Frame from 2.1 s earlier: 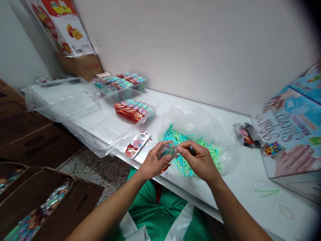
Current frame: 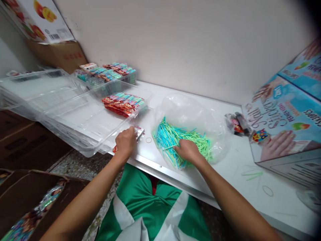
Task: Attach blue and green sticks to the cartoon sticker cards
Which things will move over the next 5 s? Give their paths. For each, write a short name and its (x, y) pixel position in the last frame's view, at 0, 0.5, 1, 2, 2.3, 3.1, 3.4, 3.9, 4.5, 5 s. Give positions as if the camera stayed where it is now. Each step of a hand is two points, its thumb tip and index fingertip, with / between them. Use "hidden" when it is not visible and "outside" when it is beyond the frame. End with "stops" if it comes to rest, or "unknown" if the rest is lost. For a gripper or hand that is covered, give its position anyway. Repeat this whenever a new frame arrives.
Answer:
cartoon girl sticker packet: (131, 137) (129, 139) (130, 140) (130, 140) (131, 138) (146, 143) (153, 144) (154, 142) (151, 142) (157, 146)
bunch of blue and green sticks: hidden hidden (178, 130) (180, 134) (181, 138) (168, 133) (169, 135) (172, 141) (166, 150) (170, 146)
left hand: (136, 134)/(133, 133) (144, 135)/(143, 129) (175, 118)/(175, 111) (159, 127)/(161, 126) (144, 136)/(140, 132) (151, 139)/(151, 141) (162, 146)/(163, 144) (160, 143)/(156, 147) (160, 141)/(163, 140) (165, 147)/(164, 149)
right hand: (176, 146)/(180, 148) (179, 131)/(181, 135) (179, 132)/(176, 132) (178, 136)/(178, 141) (178, 141)/(180, 144) (166, 137)/(164, 138) (166, 138)/(169, 143) (169, 142)/(175, 149) (167, 154)/(172, 155) (173, 149)/(178, 152)

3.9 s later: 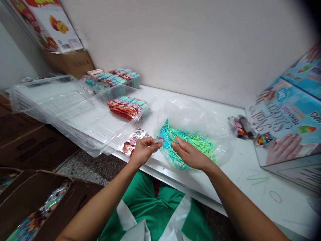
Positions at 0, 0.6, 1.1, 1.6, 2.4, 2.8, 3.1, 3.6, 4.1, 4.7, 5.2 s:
cartoon girl sticker packet: (156, 143) (155, 142) (160, 147) (160, 149) (169, 161) (169, 172) (169, 169) stops
bunch of blue and green sticks: (175, 142) (169, 151) (173, 148) (172, 146) (174, 155) (173, 156) (170, 150) (173, 149) stops
left hand: (163, 144)/(159, 148) (163, 142)/(166, 141) (168, 148)/(166, 150) (166, 148)/(166, 150) (172, 160)/(173, 161) (180, 159)/(180, 163) (175, 154)/(177, 157) (176, 154)/(179, 156) (177, 154)/(179, 158) (175, 153)/(177, 158) (176, 156)/(179, 161)
right hand: (172, 144)/(177, 150) (170, 155)/(174, 156) (176, 150)/(181, 153) (174, 152)/(180, 155) (173, 158)/(167, 143) (172, 139)/(173, 146) (181, 136)/(181, 131) (177, 144)/(177, 147) (179, 146)/(176, 147) (177, 146)/(174, 144) (176, 146)/(175, 148)

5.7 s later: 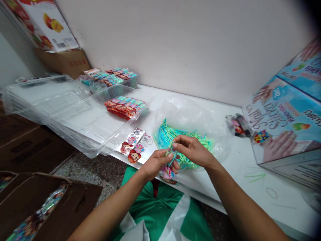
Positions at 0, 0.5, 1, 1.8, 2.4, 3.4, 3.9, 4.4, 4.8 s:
cartoon girl sticker packet: (168, 169) (165, 163) (160, 167) (159, 162) (159, 146) (126, 108) hidden hidden hidden
cartoon girl sticker packet: (139, 148) (139, 148) (139, 148) (139, 148) (139, 148) (135, 148) (161, 132) (178, 122) (177, 123)
bunch of blue and green sticks: (171, 153) (168, 151) (161, 157) (161, 152) (161, 143) hidden hidden hidden hidden
left hand: (174, 155)/(177, 159) (172, 155)/(173, 158) (168, 157)/(168, 158) (169, 157)/(168, 156) (164, 153)/(164, 151) (146, 158)/(150, 149) (137, 119)/(143, 112) (129, 102)/(132, 99) (134, 100)/(131, 100)
right hand: (174, 145)/(173, 147) (183, 142)/(181, 140) (179, 139)/(176, 138) (167, 144)/(165, 143) (171, 141)/(169, 137) (147, 111)/(150, 117) (168, 130)/(168, 127) (186, 126)/(186, 126) (185, 126)/(184, 124)

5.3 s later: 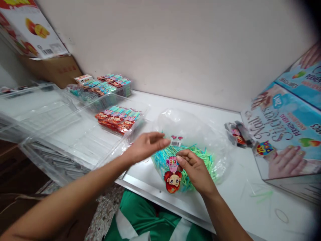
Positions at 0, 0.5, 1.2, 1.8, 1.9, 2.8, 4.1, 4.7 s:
cartoon girl sticker packet: (174, 165) (159, 196) (151, 188) (162, 142) (171, 142) (176, 173) hidden (167, 188)
bunch of blue and green sticks: hidden hidden hidden (175, 150) (177, 150) (194, 151) (178, 157) (181, 157)
left hand: (169, 139)/(169, 136) (163, 179)/(163, 179) (159, 171)/(161, 171) (169, 137)/(170, 137) (175, 137)/(177, 137) (187, 161)/(186, 163) unknown
right hand: (178, 157)/(177, 156) (185, 176)/(182, 177) (176, 154)/(179, 154) (180, 154)/(179, 156) (178, 155)/(177, 157) (199, 142)/(195, 143) (188, 166)/(185, 166) (185, 163)/(187, 166)

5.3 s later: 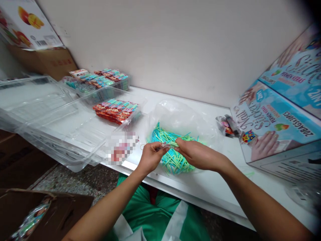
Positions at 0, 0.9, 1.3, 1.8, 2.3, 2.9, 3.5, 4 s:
cartoon girl sticker packet: (162, 147) (168, 158) (159, 177) (163, 172) (164, 173) (164, 175) (163, 176) (160, 179)
bunch of blue and green sticks: (173, 145) (173, 150) (171, 154) (169, 149) (170, 150) (170, 151) (170, 152) (169, 155)
left hand: (170, 148)/(169, 151) (176, 157)/(176, 162) (176, 159)/(175, 164) (173, 154)/(174, 156) (173, 154)/(174, 157) (173, 154)/(176, 159) (172, 155)/(177, 161) (171, 157)/(177, 162)
right hand: (176, 151)/(180, 152) (174, 152)/(168, 147) (175, 139)/(180, 143) (174, 146)/(172, 149) (173, 144)/(172, 147) (173, 143)/(172, 145) (173, 145)/(172, 146) (173, 146)/(169, 144)

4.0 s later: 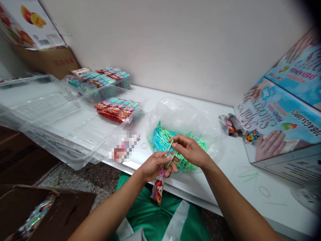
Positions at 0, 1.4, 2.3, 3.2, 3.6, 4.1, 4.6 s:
cartoon girl sticker packet: (160, 179) (146, 135) (116, 109) hidden hidden hidden hidden
cartoon girl sticker packet: (125, 147) (125, 147) (126, 143) (142, 149) (155, 171) (157, 170) (159, 171)
bunch of blue and green sticks: (170, 154) (152, 126) hidden hidden hidden hidden hidden
left hand: (172, 156)/(177, 161) (149, 149)/(151, 142) (128, 150)/(131, 146) (142, 146)/(142, 145) (160, 155)/(164, 157) (165, 158)/(165, 158) (166, 159)/(165, 159)
right hand: (173, 145)/(170, 143) (150, 130)/(157, 133) (142, 109)/(143, 111) (161, 152)/(160, 147) (162, 165)/(164, 169) (180, 154)/(180, 158) (182, 141)/(183, 141)

